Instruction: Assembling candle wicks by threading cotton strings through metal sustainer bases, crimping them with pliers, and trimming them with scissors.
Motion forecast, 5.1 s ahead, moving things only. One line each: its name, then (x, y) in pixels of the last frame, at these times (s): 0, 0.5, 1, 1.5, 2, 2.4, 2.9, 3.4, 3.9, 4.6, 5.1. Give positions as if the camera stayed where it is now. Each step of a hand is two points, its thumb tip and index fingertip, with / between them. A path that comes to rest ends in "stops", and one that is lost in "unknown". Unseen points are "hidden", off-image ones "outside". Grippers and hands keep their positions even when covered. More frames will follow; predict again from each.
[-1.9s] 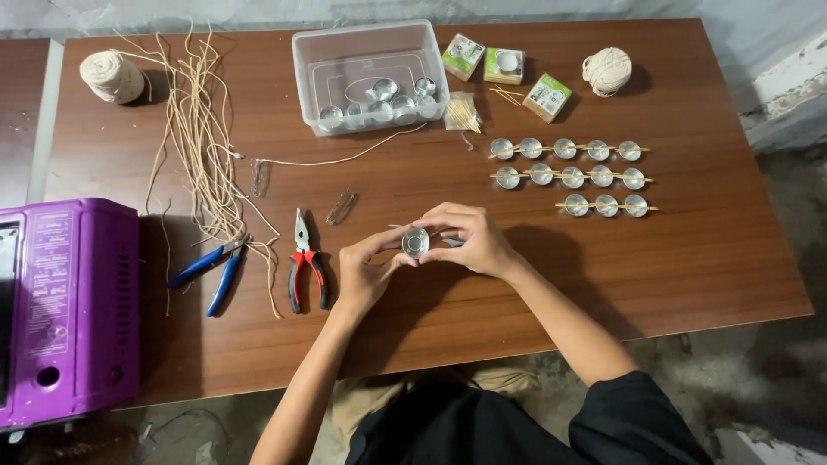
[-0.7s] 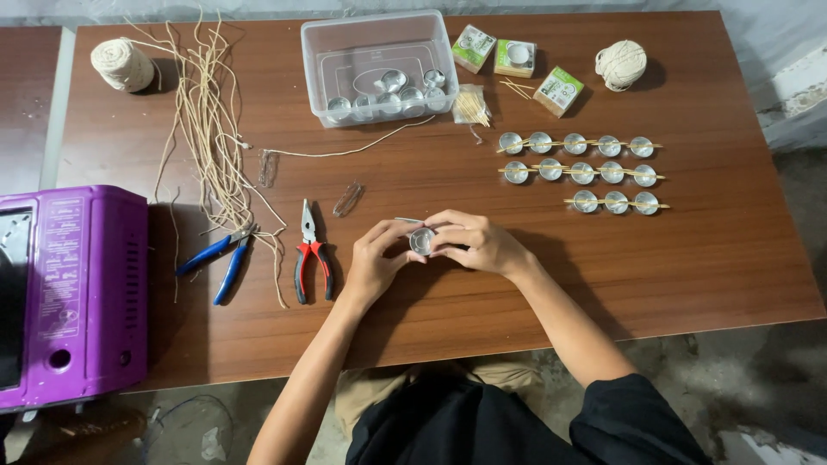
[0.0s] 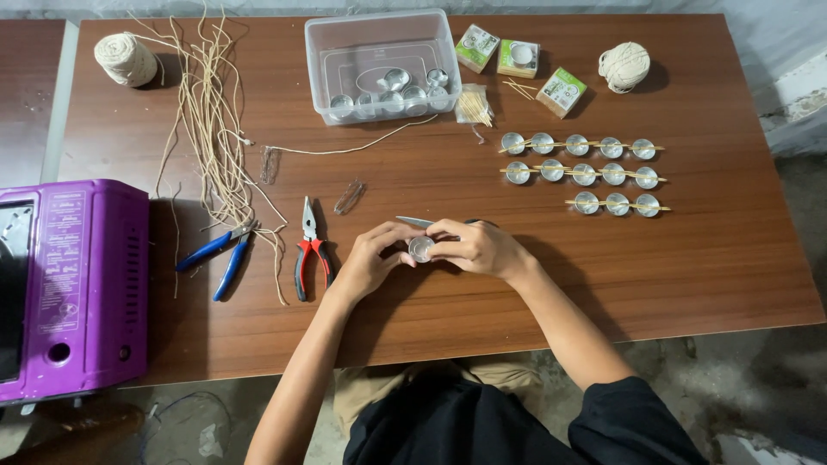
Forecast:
small aluminum tealight cup: (420, 248) (433, 169) stops
black-handled scissors: (426, 223) (426, 223) (426, 223) (452, 237) (468, 244) (453, 225) (428, 219) (423, 221) (417, 222) (417, 226) (455, 227)
clear strip of adhesive dots: (349, 196) (349, 196) (350, 196) (366, 166) (369, 171) (384, 183) (400, 195) (400, 198) (397, 200) (394, 202) (378, 190)
left hand: (420, 261)/(423, 234) (384, 220)/(380, 206) (360, 209)/(334, 186) (368, 176)/(363, 159) (367, 178)/(362, 160) (381, 183)/(376, 169) (396, 197)/(403, 192) (398, 198)/(407, 194) (394, 200)/(403, 196) (391, 203)/(397, 195) (374, 187)/(372, 182)
right hand: (433, 255)/(429, 253) (438, 221)/(439, 219) (428, 212)/(431, 188) (477, 253)/(471, 226) (490, 267)/(484, 251) (457, 256)/(445, 239) (429, 250)/(418, 228) (416, 249)/(414, 231) (412, 252)/(410, 236) (413, 256)/(407, 242) (467, 261)/(468, 224)

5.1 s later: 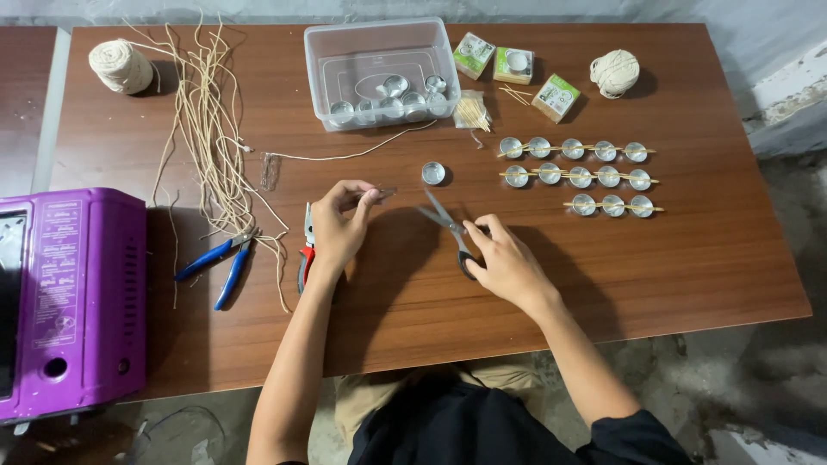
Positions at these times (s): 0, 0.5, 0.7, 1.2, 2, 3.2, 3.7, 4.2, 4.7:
clear strip of adhesive dots: (384, 194) (404, 200) (408, 202) (415, 209) (416, 218) (409, 236) (415, 234) (413, 235) (406, 238)
left hand: (376, 191)/(373, 187) (396, 200)/(394, 195) (401, 202)/(397, 198) (411, 211)/(408, 205) (415, 219)/(414, 214) (393, 212)/(396, 217) (384, 211)/(384, 217) (375, 210)/(377, 217) (390, 215)/(392, 219)
right hand: (468, 264)/(468, 227) (459, 263)/(460, 230) (455, 249)/(462, 234) (422, 212)/(421, 204) (423, 216)/(418, 211) (421, 227)/(412, 220) (423, 225)/(415, 219) (423, 227)/(416, 224) (420, 233)/(410, 218)

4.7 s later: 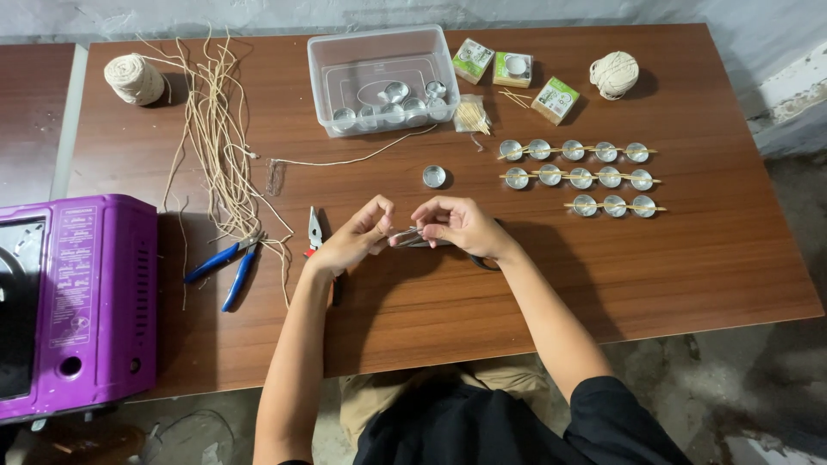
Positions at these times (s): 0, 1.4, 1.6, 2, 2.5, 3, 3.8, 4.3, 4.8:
clear strip of adhesive dots: (408, 236) (409, 227) (414, 220) (417, 213) (379, 198) (368, 202) stops
left hand: (393, 214)/(394, 218) (389, 206)/(390, 205) (382, 205)/(380, 204) (399, 218)/(403, 193) (373, 201)/(367, 191) (357, 202)/(326, 183) (342, 195)/(315, 171) (372, 196)/(361, 181) (413, 215)/(409, 207)
right hand: (422, 231)/(413, 217) (425, 218)/(421, 192) (434, 211)/(430, 188) (439, 202)/(436, 182) (428, 192)/(429, 176) (432, 162)/(434, 160) (402, 179)/(412, 162) (398, 168)/(396, 164) (414, 205)/(413, 201)

